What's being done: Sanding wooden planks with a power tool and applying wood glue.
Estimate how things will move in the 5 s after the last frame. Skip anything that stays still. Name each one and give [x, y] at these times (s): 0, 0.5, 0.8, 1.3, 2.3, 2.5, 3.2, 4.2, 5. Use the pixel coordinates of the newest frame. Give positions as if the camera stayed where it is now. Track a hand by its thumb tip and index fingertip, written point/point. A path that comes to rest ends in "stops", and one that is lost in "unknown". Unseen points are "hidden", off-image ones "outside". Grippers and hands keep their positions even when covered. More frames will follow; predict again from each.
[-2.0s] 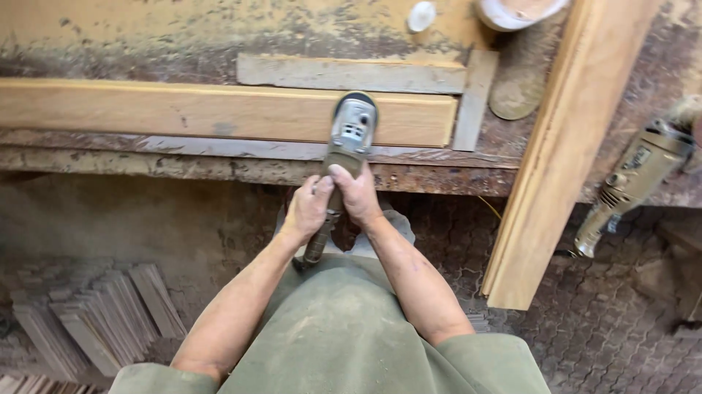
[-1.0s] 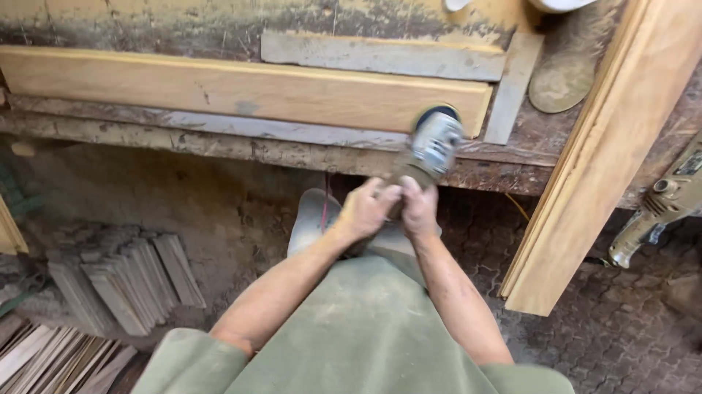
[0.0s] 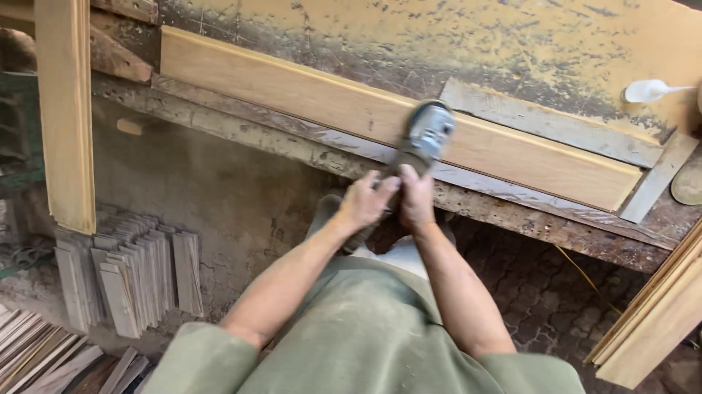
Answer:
olive and silver disc sander: [412, 160] [346, 175] [356, 176] [385, 182] [256, 114] [164, 95] [407, 176] [153, 97] [316, 145]
left hand: [403, 181]/[388, 181] [324, 186]/[323, 189] [337, 194]/[335, 194] [373, 201]/[366, 199] [238, 133]/[250, 140] [158, 119]/[181, 134] [392, 190]/[383, 195] [137, 116]/[166, 130] [293, 161]/[296, 167]
right hand: [402, 166]/[402, 160] [328, 174]/[340, 165] [337, 182]/[350, 171] [369, 180]/[379, 180] [246, 122]/[255, 113] [144, 105]/[159, 97] [407, 173]/[404, 170] [133, 107]/[154, 104] [307, 154]/[313, 147]

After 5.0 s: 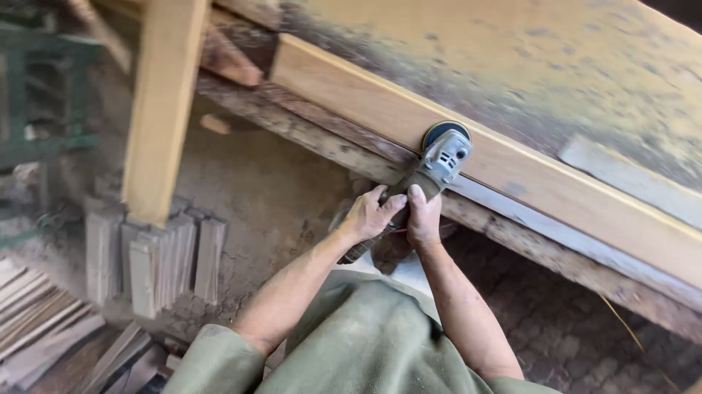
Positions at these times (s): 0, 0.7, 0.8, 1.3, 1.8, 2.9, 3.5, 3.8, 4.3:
olive and silver disc sander: [423, 182] [338, 171] [385, 194] [685, 309] [502, 217] [569, 266] outside outside outside
left hand: [407, 199]/[392, 198] [324, 195]/[329, 200] [370, 214]/[368, 213] [682, 329]/[637, 313] [493, 233]/[469, 219] [553, 283]/[519, 266] [606, 389]/[590, 351] [460, 306]/[438, 281] [470, 246]/[464, 227]
right hand: [411, 189]/[414, 180] [323, 180]/[336, 170] [370, 200]/[379, 188] [693, 309]/[665, 281] [498, 205]/[485, 205] [555, 261]/[548, 248] [665, 346]/[674, 336] outside outside

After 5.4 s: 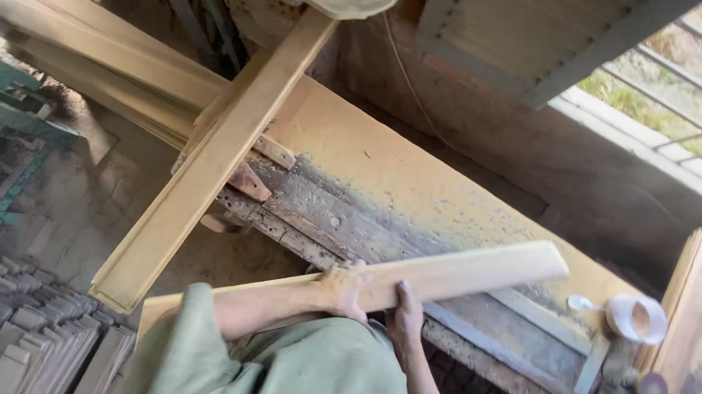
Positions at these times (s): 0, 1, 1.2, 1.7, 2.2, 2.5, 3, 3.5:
light wooden plank with gray spot: [367, 288] hidden hidden hidden hidden hidden hidden [223, 276]
wooden plank with darker grain: [682, 328] [682, 328] [682, 328] outside outside outside [420, 283] [447, 277]
right hand: [404, 289]/[397, 285] outside outside outside outside outside [486, 386]/[500, 354] [520, 363]/[524, 348]

